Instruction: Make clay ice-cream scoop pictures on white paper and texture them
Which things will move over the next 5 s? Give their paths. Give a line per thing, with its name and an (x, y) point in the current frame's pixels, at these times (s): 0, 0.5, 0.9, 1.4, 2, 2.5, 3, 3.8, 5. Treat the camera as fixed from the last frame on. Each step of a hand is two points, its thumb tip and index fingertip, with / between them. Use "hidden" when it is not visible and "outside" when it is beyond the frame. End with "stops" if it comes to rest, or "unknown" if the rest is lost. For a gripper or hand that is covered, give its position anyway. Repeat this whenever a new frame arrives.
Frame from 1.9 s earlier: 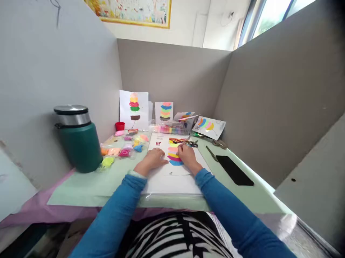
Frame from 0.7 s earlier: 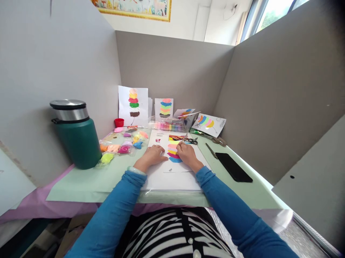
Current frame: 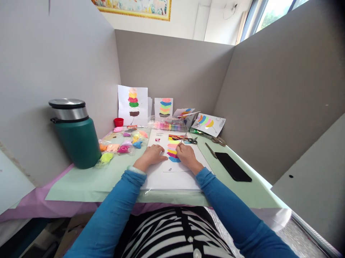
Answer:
metal fork: (183, 140) (194, 139) (184, 143) (176, 139) (197, 139) (195, 141) (196, 140) (191, 141) (190, 142)
left hand: (167, 158)/(164, 152) (166, 158)/(164, 152) (170, 147)/(170, 145) (167, 141)/(165, 150) (169, 160)/(165, 149) (166, 157)/(162, 150) stops
right hand: (179, 147)/(178, 149) (184, 143)/(181, 147) (179, 142)/(176, 146) (181, 142)/(183, 137) (201, 134)/(194, 137) (190, 140)/(190, 147) (192, 138)/(190, 144) (181, 147)/(181, 147) (183, 150)/(181, 150)

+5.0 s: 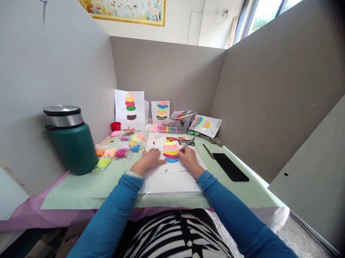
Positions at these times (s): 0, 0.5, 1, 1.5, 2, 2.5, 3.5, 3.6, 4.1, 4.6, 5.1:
metal fork: (187, 144) (187, 145) (186, 145) (182, 145) (159, 146) (153, 143) (158, 143) stops
left hand: (166, 161)/(162, 154) (166, 161)/(162, 155) (166, 161)/(162, 154) (168, 153)/(168, 145) (165, 152)/(165, 150) (161, 151)/(163, 152) stops
right hand: (181, 152)/(179, 152) (180, 152)/(179, 152) (180, 152)/(178, 152) (173, 151)/(172, 151) (185, 145)/(183, 145) (185, 157)/(183, 155) stops

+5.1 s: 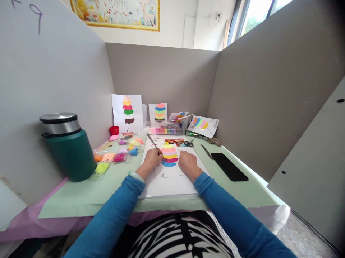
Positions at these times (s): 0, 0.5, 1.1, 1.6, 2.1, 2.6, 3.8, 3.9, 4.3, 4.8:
metal fork: (155, 145) (151, 144) (176, 146) (182, 146) (181, 148) (184, 148) stops
left hand: (161, 155)/(163, 157) (158, 150)/(160, 153) (170, 157)/(166, 164) (163, 155)/(162, 153) (164, 168)/(159, 158) stops
right hand: (183, 158)/(182, 156) (183, 158)/(182, 157) (172, 149)/(174, 155) (180, 144)/(177, 150) (172, 152)/(171, 159) (176, 153)/(175, 158) (182, 152)/(180, 157) (183, 152)/(182, 157) (179, 153)/(178, 158) (179, 152)/(178, 157)

